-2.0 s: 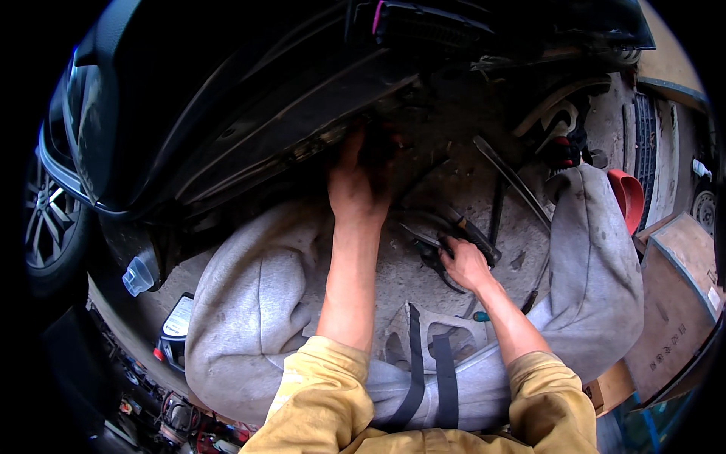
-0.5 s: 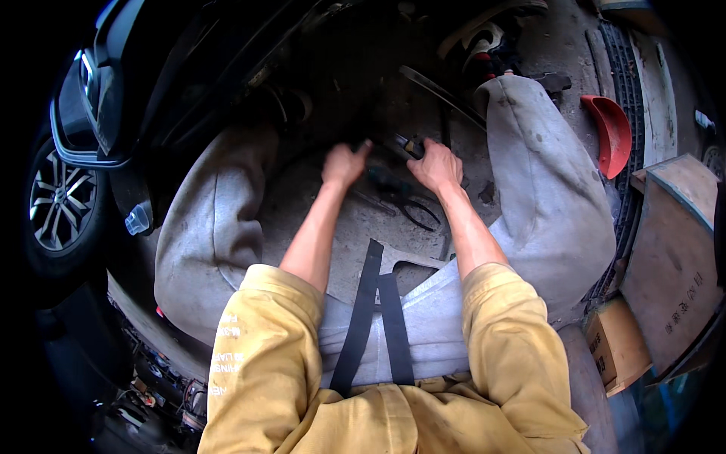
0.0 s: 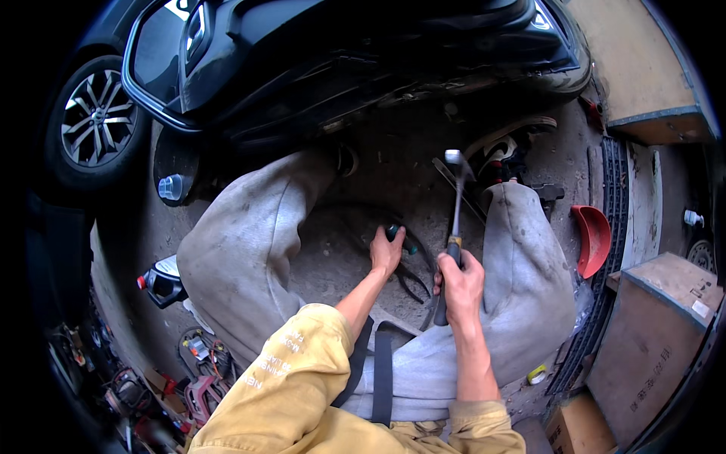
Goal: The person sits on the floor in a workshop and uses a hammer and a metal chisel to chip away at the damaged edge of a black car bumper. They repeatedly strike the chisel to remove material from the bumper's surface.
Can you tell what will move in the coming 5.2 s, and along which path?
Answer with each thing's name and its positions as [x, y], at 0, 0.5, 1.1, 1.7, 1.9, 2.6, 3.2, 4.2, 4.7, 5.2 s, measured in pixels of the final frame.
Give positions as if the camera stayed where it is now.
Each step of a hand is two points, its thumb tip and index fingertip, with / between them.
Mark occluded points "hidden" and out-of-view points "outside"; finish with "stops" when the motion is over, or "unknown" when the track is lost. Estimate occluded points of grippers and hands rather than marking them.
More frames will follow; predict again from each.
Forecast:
small hammer with black and yellow handle: [455, 233] [512, 245] [477, 237] [409, 240] stops
large teal-handled screwdriver: [397, 236] [477, 130] [462, 113] [450, 121] [450, 122] [443, 115] [441, 105] [429, 115] [432, 124] [432, 110]
left hand: [403, 227]/[389, 231] [490, 141]/[499, 119] [484, 124]/[493, 111] [462, 134]/[476, 119] [458, 134]/[470, 113] [349, 117]/[354, 107] [350, 113]/[356, 109] stops
right hand: [444, 255]/[443, 261] [491, 256]/[492, 256] [462, 249]/[463, 255] [465, 189]/[467, 192] [480, 120]/[476, 119] [463, 118]/[463, 123] [452, 109]/[459, 114] [446, 135]/[453, 127] [445, 142]/[445, 130] [457, 134]/[453, 124]

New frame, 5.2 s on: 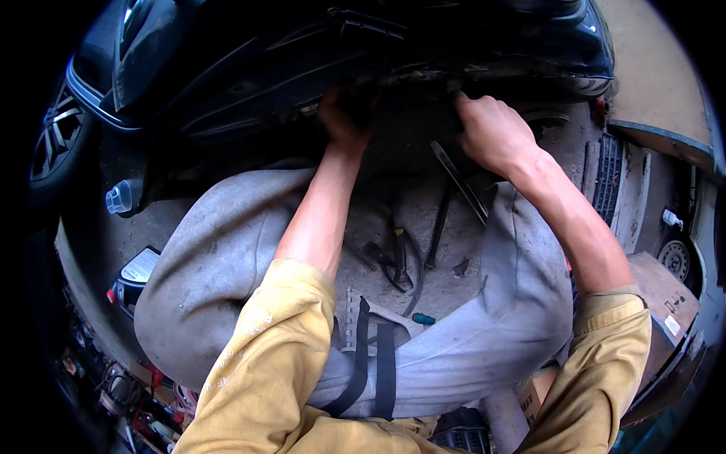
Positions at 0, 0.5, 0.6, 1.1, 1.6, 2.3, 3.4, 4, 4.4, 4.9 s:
large teal-handled screwdriver: [451, 100] [439, 99] [444, 105] [440, 108] [424, 125] [409, 87] [434, 120] [430, 131] [423, 125] [420, 137]
right hand: [471, 128]/[466, 113] [457, 125]/[455, 121] [461, 135]/[461, 125] [463, 136]/[462, 123] [426, 144]/[434, 124] [451, 119]/[456, 117] [448, 153]/[450, 131] [435, 157]/[442, 137] [425, 143]/[433, 123] [438, 135]/[450, 135]

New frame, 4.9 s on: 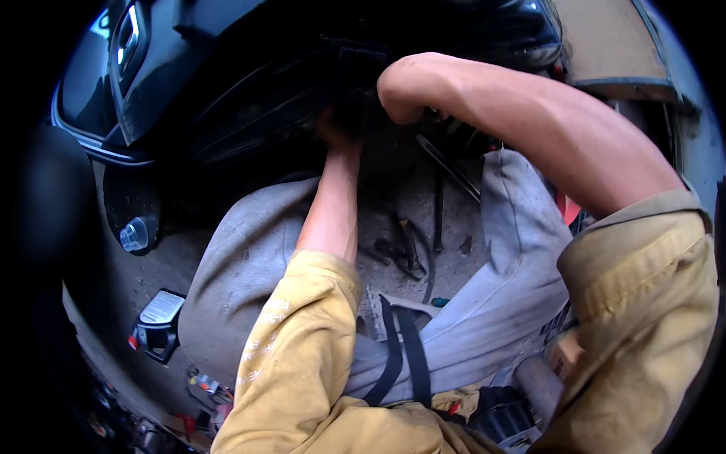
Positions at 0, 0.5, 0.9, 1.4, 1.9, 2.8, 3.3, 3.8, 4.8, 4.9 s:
large teal-handled screwdriver: [405, 133] [405, 147] [424, 132] [384, 144] [372, 141] [368, 138] [391, 120] [354, 110] [449, 110] [443, 109]
left hand: [326, 100]/[340, 92] [326, 101]/[334, 97] [326, 102]/[334, 101] [326, 98]/[340, 88] [276, 110]/[297, 95] [273, 106]/[296, 97] [276, 106]/[297, 95] [279, 125]/[305, 112] [304, 116]/[325, 111] [318, 120]/[335, 116]
right hand: [423, 126]/[433, 124] [416, 160]/[413, 136] [428, 147]/[430, 132] [380, 160]/[386, 127] [360, 160]/[364, 143] [357, 166]/[366, 152] [371, 160]/[372, 150] [327, 135]/[337, 130] [494, 107]/[489, 97] [490, 101]/[484, 91]

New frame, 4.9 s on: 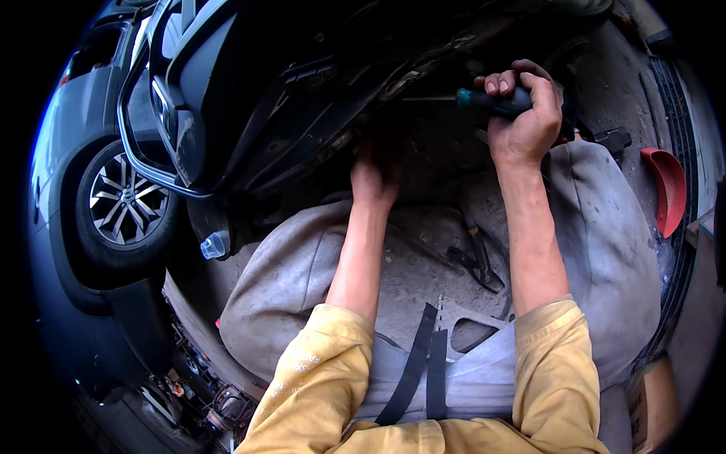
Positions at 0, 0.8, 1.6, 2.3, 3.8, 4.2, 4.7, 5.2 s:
small hammer with black and yellow handle: [474, 234] [474, 234] [489, 256] [532, 202] [561, 174] [533, 178] hidden [590, 186]
large teal-handled screwdriver: [470, 100] [484, 114] [471, 72] [470, 70] [468, 73] [463, 75] [471, 72] [479, 86]
left hand: [359, 133]/[378, 125] [516, 123]/[518, 104] [511, 78]/[485, 60] [505, 81]/[487, 59] [500, 85]/[481, 64] [502, 84]/[478, 62] [503, 81]/[482, 63] [510, 89]/[487, 76]
right hand: [528, 76]/[515, 64] [554, 134]/[532, 125] [483, 215]/[496, 210] [538, 210]/[542, 209] [559, 179]/[573, 182] [534, 182]/[548, 185] unknown

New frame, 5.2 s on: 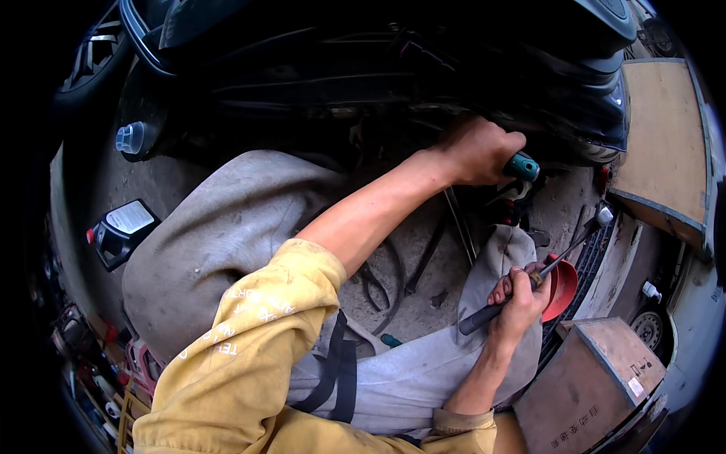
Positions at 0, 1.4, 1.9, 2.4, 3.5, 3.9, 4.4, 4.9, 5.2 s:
small hammer with black and yellow handle: [543, 271] [451, 183] [425, 168] [427, 171] [411, 153] [408, 149] [407, 155] [430, 177] [380, 177]
large teal-handled screwdriver: [497, 155] [397, 180] [386, 182] stops
left hand: [511, 170]/[504, 152] [414, 186]/[406, 166] [396, 98]/[381, 91] [399, 90]/[380, 64] [387, 84]/[365, 72] [369, 92]/[353, 73] [390, 95]/[373, 72] [366, 212]/[376, 203] [348, 189]/[349, 165]
right hand: [521, 267]/[530, 271] [433, 191]/[433, 186] [414, 162]/[420, 162] [417, 178]/[418, 171] [409, 168]/[413, 164] [409, 170]/[411, 166] [405, 163]/[410, 156] [411, 172]/[402, 167] [393, 165]/[346, 182]

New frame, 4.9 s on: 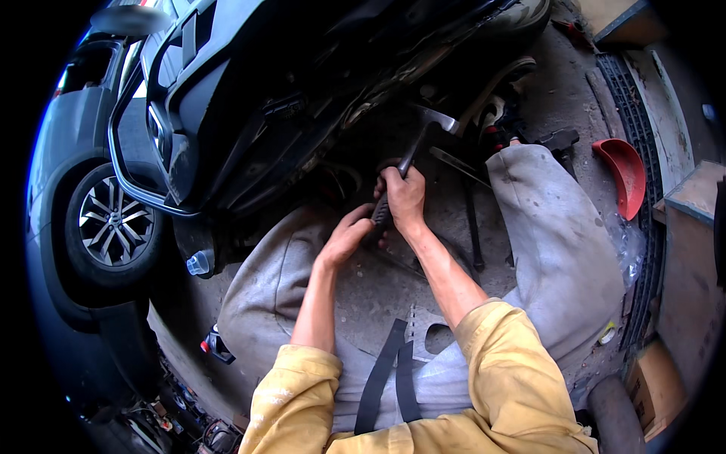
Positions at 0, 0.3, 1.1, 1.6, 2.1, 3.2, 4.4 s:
small hammer with black and yellow handle: [407, 162] [355, 191] [377, 270] [345, 311] [362, 256] hidden hidden
long steel chisel: [472, 225] [472, 225] [456, 208] [470, 351] [466, 246] [427, 97] [419, 74]
black sledgehammer: [559, 143] [559, 143] [559, 143] [559, 143] [559, 143] [579, 176] hidden
left hand: [374, 222]/[384, 210] [323, 216]/[321, 199] [354, 291]/[347, 276] [340, 323]/[332, 300] [346, 257]/[345, 244] [500, 89]/[464, 97] [465, 55]/[446, 65]
right hand: [388, 169]/[380, 171] [361, 176]/[347, 210] [439, 225]/[458, 218] [475, 300]/[471, 294] [529, 173]/[505, 146] [579, 215]/[591, 207] unknown

